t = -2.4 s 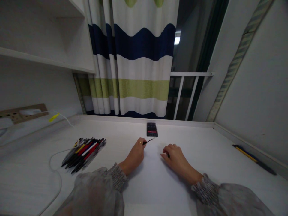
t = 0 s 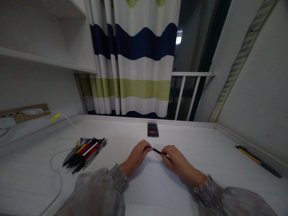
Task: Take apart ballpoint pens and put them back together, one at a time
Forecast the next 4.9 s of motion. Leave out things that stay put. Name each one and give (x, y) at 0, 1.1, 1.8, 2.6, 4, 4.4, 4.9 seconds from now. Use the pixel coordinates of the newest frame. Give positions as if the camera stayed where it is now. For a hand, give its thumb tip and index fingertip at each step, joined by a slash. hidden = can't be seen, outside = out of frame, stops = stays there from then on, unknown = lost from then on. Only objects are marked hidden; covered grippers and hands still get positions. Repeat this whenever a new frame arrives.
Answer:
left hand: (151, 148)/(151, 150) (148, 146)/(148, 148) (145, 150)/(148, 147) (151, 154)/(152, 153) stops

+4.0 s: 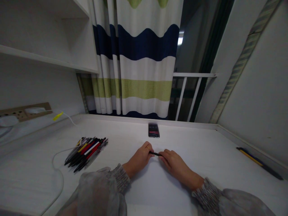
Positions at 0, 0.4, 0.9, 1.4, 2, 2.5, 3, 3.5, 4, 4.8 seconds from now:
black pen barrel: (161, 155) (161, 155) (161, 155) (161, 156) (161, 156) (161, 156) (161, 156) (161, 157) (161, 157) (166, 148)
left hand: (152, 155)/(154, 154) (152, 155)/(154, 155) (152, 154)/(154, 154) (152, 155)/(155, 147) (151, 155)/(156, 146) (151, 155)/(155, 148) (152, 156)/(156, 150) (151, 156)/(155, 151) (151, 156)/(155, 153) (153, 153)/(154, 148)
right hand: (161, 158)/(159, 156) (161, 156)/(159, 158) (161, 156)/(159, 158) (161, 156)/(160, 159) (161, 157)/(160, 157) (161, 158)/(160, 156) (161, 159)/(160, 156) (161, 159)/(160, 157) (161, 160)/(160, 157) (164, 150)/(166, 144)

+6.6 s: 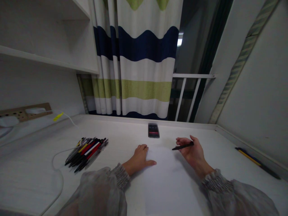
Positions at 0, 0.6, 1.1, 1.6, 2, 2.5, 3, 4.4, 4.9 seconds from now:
black pen barrel: (186, 145) (169, 147) (161, 142) (161, 142) (161, 141) (169, 139) (189, 144) hidden hidden
black pen tip section with refill: (176, 148) (157, 146) (154, 149) (155, 149) (155, 149) (159, 148) (194, 160) hidden hidden
white sheet of paper: (172, 174) (171, 174) (171, 174) (171, 174) (171, 174) (171, 174) (166, 172) (158, 174) (158, 174)
left hand: (156, 164)/(149, 149) (156, 164)/(150, 151) (157, 164)/(150, 151) (157, 164)/(151, 151) (156, 164)/(150, 151) (156, 164)/(150, 150) (150, 162)/(147, 148) (146, 160)/(144, 147) (146, 160)/(144, 147)
right hand: (187, 135)/(186, 142) (158, 144)/(158, 145) (153, 145)/(155, 149) (153, 145)/(155, 149) (153, 145)/(155, 149) (161, 135)/(160, 144) (182, 139)/(183, 132) unknown

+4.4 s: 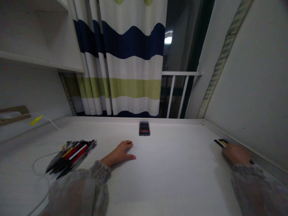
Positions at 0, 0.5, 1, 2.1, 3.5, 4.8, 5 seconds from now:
black pen barrel: hidden hidden (222, 143) (228, 149) stops
translucent pen tip section: hidden hidden hidden hidden (128, 159) (134, 147) (134, 147)
left hand: (136, 158)/(134, 145) (136, 158)/(134, 145) (135, 158)/(134, 146) (95, 142)/(97, 141) (153, 157)/(155, 154) (137, 147)/(136, 153) (137, 146)/(135, 153)

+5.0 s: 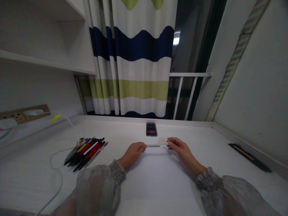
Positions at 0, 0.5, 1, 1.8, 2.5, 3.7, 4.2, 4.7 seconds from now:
translucent pen tip section: (143, 146) (143, 146) (143, 145) (143, 144) (144, 145) hidden (148, 165) (143, 167)
clear pen barrel: (158, 146) (157, 146) (158, 146) (167, 143) (176, 147) (181, 144) hidden hidden
thin ink refill: hidden hidden hidden (154, 144) (155, 147) (160, 156) stops
left hand: (146, 146)/(144, 153) (145, 145)/(144, 151) (145, 145)/(144, 151) (144, 144)/(144, 150) (146, 146)/(146, 147) (145, 161)/(146, 161) (150, 159)/(150, 160) (151, 156)/(151, 155)
right hand: (168, 143)/(168, 141) (169, 143)/(169, 140) (168, 143)/(167, 144) (171, 144)/(172, 143) (177, 144)/(176, 144) (180, 143)/(181, 145) (185, 150)/(183, 147) (169, 151)/(169, 152)

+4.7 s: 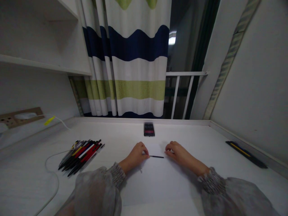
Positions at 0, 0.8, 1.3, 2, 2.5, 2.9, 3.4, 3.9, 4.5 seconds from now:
thin ink refill: (158, 157) (160, 158) (157, 163) stops
small black pen clicker: hidden hidden (171, 153) (172, 153) (173, 153) (169, 159) stops
left hand: (149, 157)/(148, 156) (151, 156)/(151, 156) (149, 153)/(149, 152) (142, 156)/(141, 155) (145, 154)/(145, 153) (147, 153)/(147, 154) (151, 161)/(151, 162) (148, 154)/(148, 156) (136, 153)/(133, 153)
right hand: (167, 151)/(166, 152) (161, 162)/(159, 157) (171, 150)/(170, 150) (171, 152)/(170, 154) (171, 150)/(171, 152) (171, 153)/(172, 155) (177, 156)/(176, 157) (181, 149)/(183, 150) (187, 150)/(192, 153)

